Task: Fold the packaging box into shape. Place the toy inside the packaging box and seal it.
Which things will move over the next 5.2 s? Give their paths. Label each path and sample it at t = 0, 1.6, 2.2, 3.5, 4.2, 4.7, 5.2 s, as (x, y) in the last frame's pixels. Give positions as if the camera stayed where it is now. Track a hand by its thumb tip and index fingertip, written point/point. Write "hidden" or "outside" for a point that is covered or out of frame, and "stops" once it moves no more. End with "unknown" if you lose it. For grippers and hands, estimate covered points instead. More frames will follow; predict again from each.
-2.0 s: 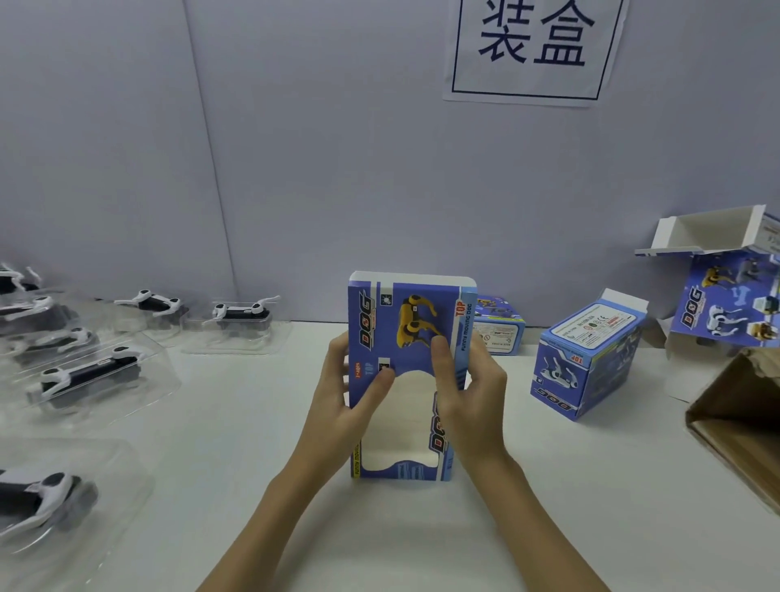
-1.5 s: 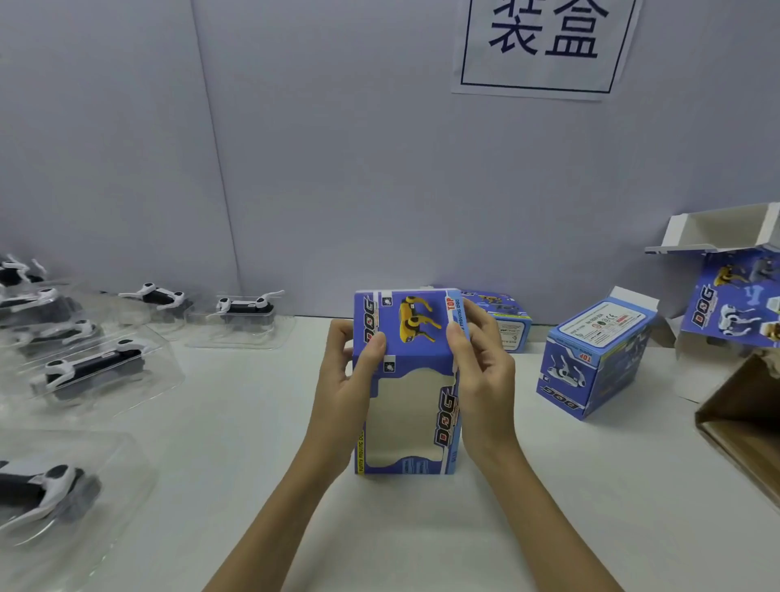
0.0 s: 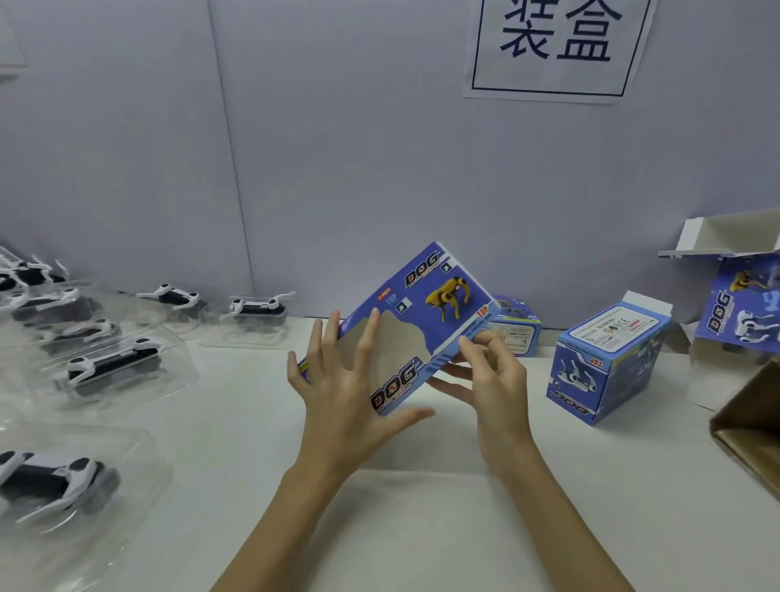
blue DOG toy box: (400, 332) (416, 372) (305, 358) (326, 357) (361, 372) stops
robot dog toy in clear tray: (55, 488) (247, 312) (409, 368) (419, 435) (428, 429) (421, 419) (349, 346)
left hand: (431, 401)/(373, 316) (379, 400)/(373, 362) (326, 380)/(317, 349) (316, 395)/(341, 350) (340, 408)/(379, 371) (388, 428)/(397, 372) (366, 402)/(370, 362)
right hand: (462, 341)/(456, 345) (303, 322)/(311, 296) (427, 384)/(432, 356) (414, 430)/(414, 386) (423, 397)/(441, 367) (473, 367)/(456, 354) (427, 394)/(429, 371)

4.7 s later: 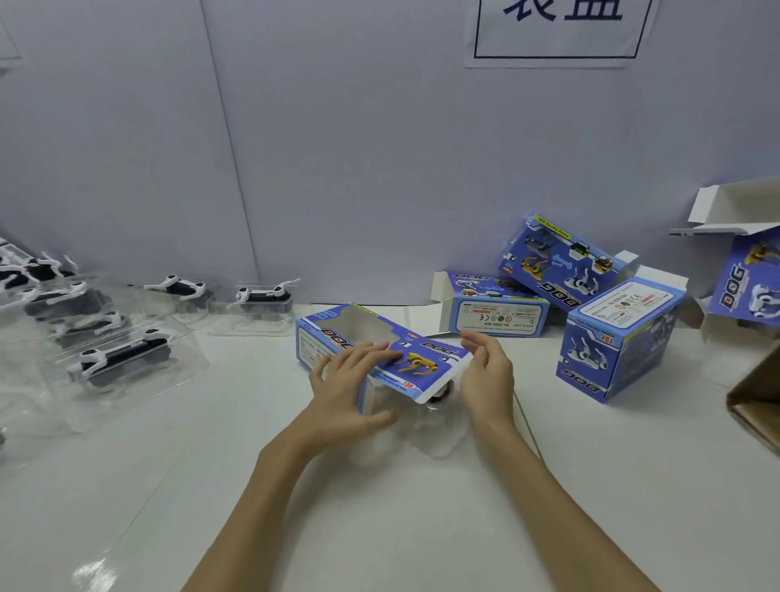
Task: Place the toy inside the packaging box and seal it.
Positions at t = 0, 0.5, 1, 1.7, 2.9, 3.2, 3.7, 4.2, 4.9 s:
blue DOG toy box: (372, 354) (370, 352) (421, 330) (407, 386) (405, 333) (370, 342) (373, 351) stops
robot dog toy in clear tray: (429, 400) (354, 330) (427, 328) (404, 323) hidden hidden hidden hidden hidden
left hand: (397, 410)/(404, 355) (374, 385)/(376, 346) (423, 382)/(388, 308) (376, 327)/(378, 317) (441, 379)/(370, 297) (414, 382)/(367, 294) (415, 394)/(381, 301) (416, 393)/(385, 305) (417, 393)/(387, 309)
right hand: (481, 348)/(464, 335) (435, 376)/(437, 353) (460, 318)/(461, 330) (451, 313)/(428, 317) (439, 320)/(463, 314) (429, 323)/(442, 331) (430, 331)/(435, 290) (432, 327)/(436, 285) (428, 333)/(428, 293)

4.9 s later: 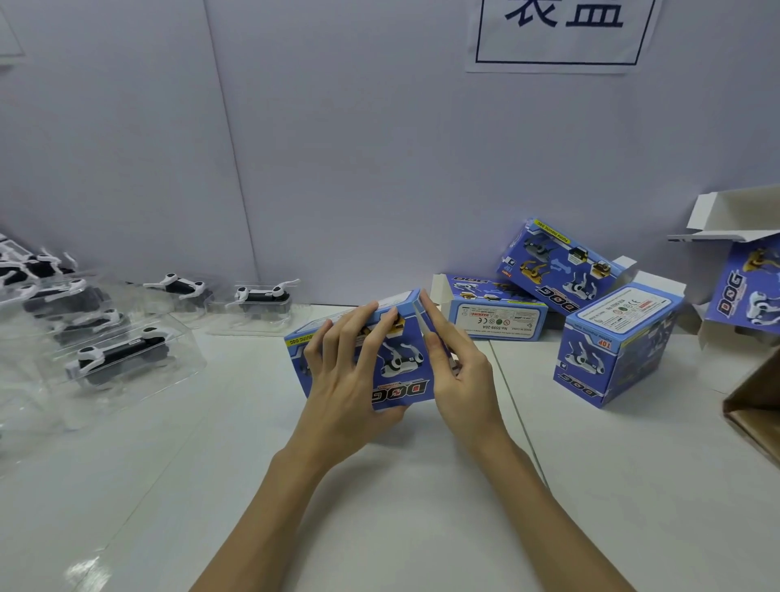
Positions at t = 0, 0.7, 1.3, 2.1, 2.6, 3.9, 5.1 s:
blue DOG toy box: (368, 352) (367, 352) (355, 356) (362, 375) (357, 373) (418, 348) (414, 360)
left hand: (414, 395)/(385, 311) (422, 379)/(377, 297) (421, 381)/(384, 316) (432, 372)/(395, 322) (422, 371)/(367, 302) (422, 394)/(385, 322) (371, 346)/(368, 327)
right hand: (426, 336)/(426, 296) (434, 328)/(426, 291) (403, 348)/(407, 295) (408, 329)/(396, 295) (387, 355)/(377, 300) (481, 324)/(481, 313) (471, 315)/(458, 329)

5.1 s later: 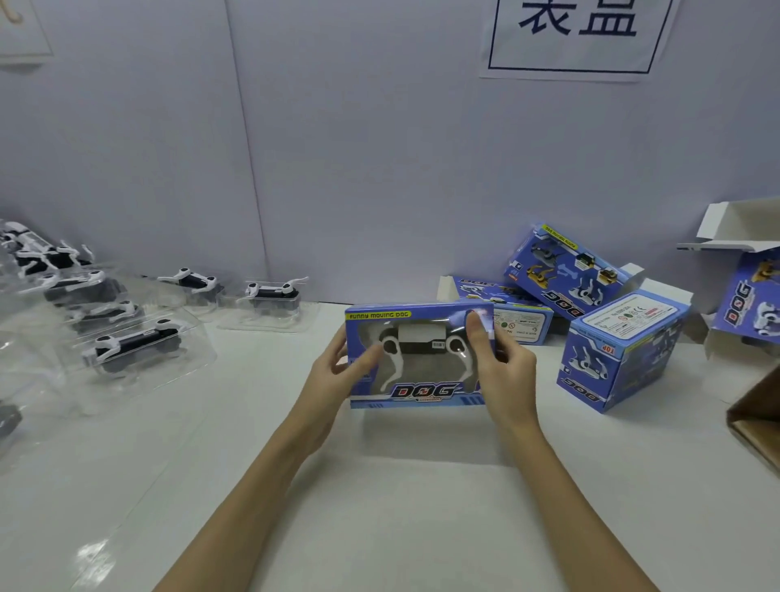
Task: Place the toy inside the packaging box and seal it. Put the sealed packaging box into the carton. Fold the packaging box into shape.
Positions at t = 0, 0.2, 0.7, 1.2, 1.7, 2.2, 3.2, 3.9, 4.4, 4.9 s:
blue DOG toy box: (419, 356) (415, 358) (481, 273) outside outside hidden hidden hidden hidden hidden
robot dog toy in clear tray: (420, 352) (417, 354) (483, 270) hidden hidden hidden hidden hidden hidden hidden
blue DOG toy box: (623, 347) (623, 347) (623, 347) (630, 331) (588, 303) (394, 280) (403, 354) (419, 369) (415, 386) (427, 392)
left hand: (377, 343)/(375, 325) (383, 349)/(374, 323) (305, 319)/(335, 331) (339, 328)/(368, 353) (360, 333)/(376, 356) (331, 318)/(374, 324) (397, 356)/(365, 304) (377, 329)/(361, 296) (375, 351)/(364, 326) (404, 352)/(381, 334)
right hand: (476, 316)/(462, 330) (468, 325)/(458, 348) (540, 291)/(521, 315) (562, 345)/(592, 310) (573, 318)/(603, 293) (447, 340)/(453, 315) (421, 332)/(450, 294) (410, 338)/(466, 293) (459, 328)/(460, 310) (478, 313)/(511, 274)

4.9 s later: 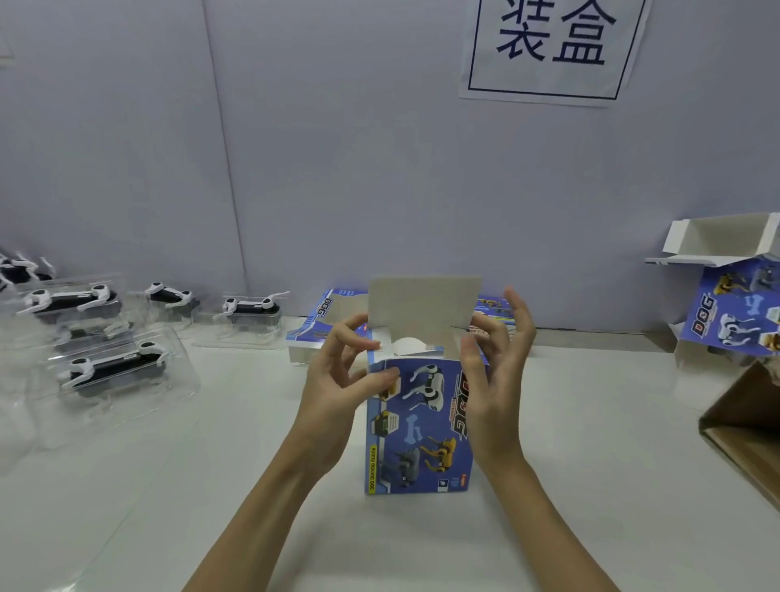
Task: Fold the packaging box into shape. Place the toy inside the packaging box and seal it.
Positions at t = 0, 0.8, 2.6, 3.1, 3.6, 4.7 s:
blue DOG toy box: (418, 413) (415, 408) hidden hidden (350, 385) (293, 367)
robot dog toy in clear tray: (116, 367) (116, 367) (116, 367) (227, 326) (344, 283) (440, 396)
left hand: (394, 372)/(371, 353) (390, 364)/(366, 336) unknown
right hand: (468, 331)/(499, 292) (479, 337)/(471, 314) (238, 368)/(230, 365) unknown

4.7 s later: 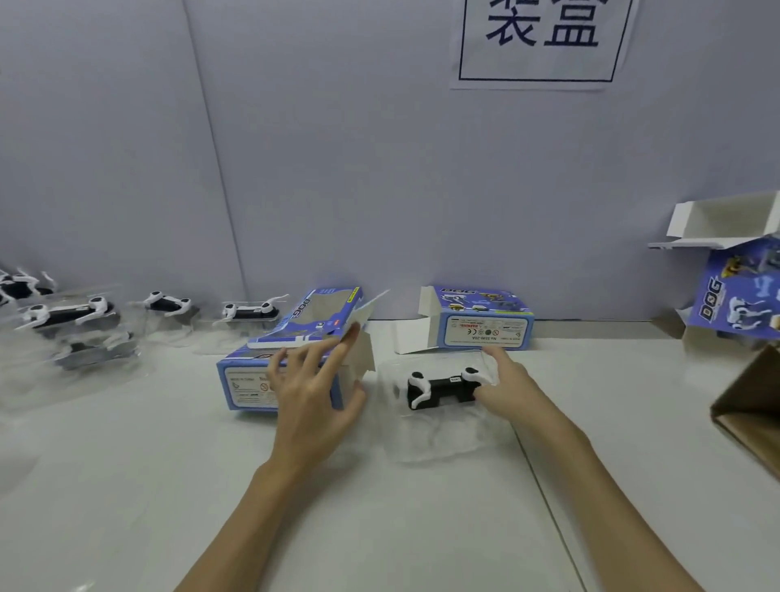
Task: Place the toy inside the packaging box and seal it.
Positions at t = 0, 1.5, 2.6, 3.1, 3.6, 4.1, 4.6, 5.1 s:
blue DOG toy box: (292, 372) (323, 387) (329, 384) (329, 384) (326, 382) (336, 388) stops
left hand: (359, 377)/(352, 329) (380, 419)/(381, 340) (393, 440)/(385, 340) (397, 437)/(391, 342) (390, 425)/(384, 339) (391, 434)/(384, 340) (391, 453)/(382, 345) (418, 457)/(382, 342)
right hand: (476, 390)/(480, 345) (464, 389)/(470, 348) (462, 382)/(478, 349) (465, 383)/(477, 349) (465, 389)/(474, 348) (447, 392)/(460, 368) (451, 385)/(463, 370) (456, 382)/(468, 369)

